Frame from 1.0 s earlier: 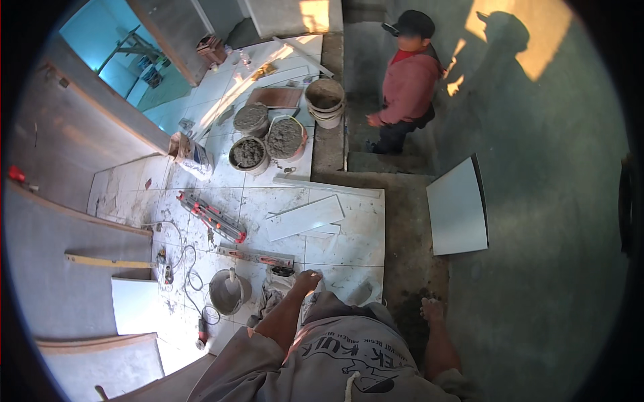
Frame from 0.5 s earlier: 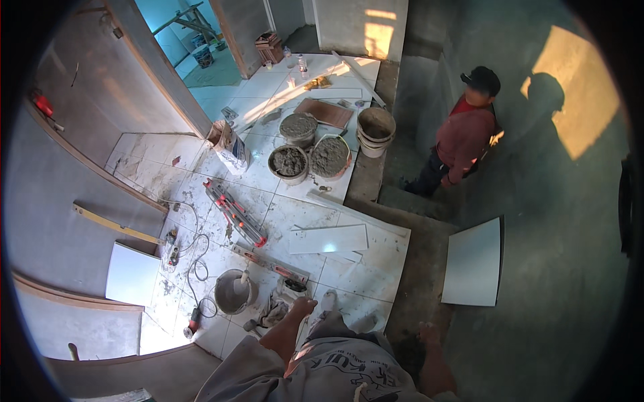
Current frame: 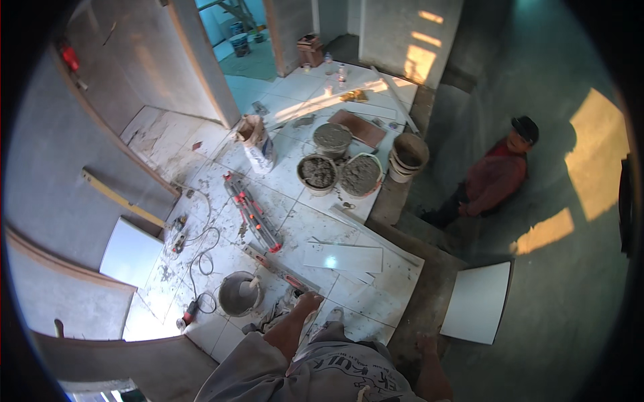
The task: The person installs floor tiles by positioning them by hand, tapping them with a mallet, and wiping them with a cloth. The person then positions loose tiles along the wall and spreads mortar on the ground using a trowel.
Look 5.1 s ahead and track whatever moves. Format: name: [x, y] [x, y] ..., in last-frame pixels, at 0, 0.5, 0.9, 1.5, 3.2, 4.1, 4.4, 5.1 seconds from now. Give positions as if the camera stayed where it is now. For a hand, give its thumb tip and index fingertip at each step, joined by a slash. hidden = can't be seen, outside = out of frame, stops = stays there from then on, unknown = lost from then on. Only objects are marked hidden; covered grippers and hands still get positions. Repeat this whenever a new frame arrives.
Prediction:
left hand: [324, 299]/[322, 298] [292, 317]/[292, 316] [311, 317]/[311, 318] [310, 351]/[311, 353] [312, 327]/[311, 328] [304, 320]/[302, 322] [303, 319]/[301, 322] [298, 323]/[299, 325]
right hand: [419, 335]/[419, 339] [408, 304]/[410, 309] [424, 313]/[427, 310] [402, 262]/[404, 267] [416, 296]/[420, 301] [413, 311]/[417, 317] [410, 314]/[415, 320] [405, 319]/[409, 325]

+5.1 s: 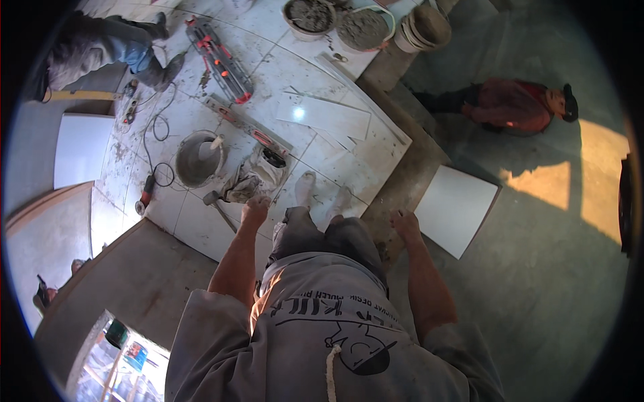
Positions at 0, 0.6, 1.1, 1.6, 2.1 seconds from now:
left hand: [268, 200]/[268, 200] [267, 185]/[268, 186] [266, 196]/[266, 198] [264, 191]/[264, 192] [275, 195]/[272, 192]
right hand: [392, 210]/[395, 217] [399, 223]/[400, 229] [395, 219]/[396, 226] [385, 226]/[386, 230] [397, 244]/[396, 248]

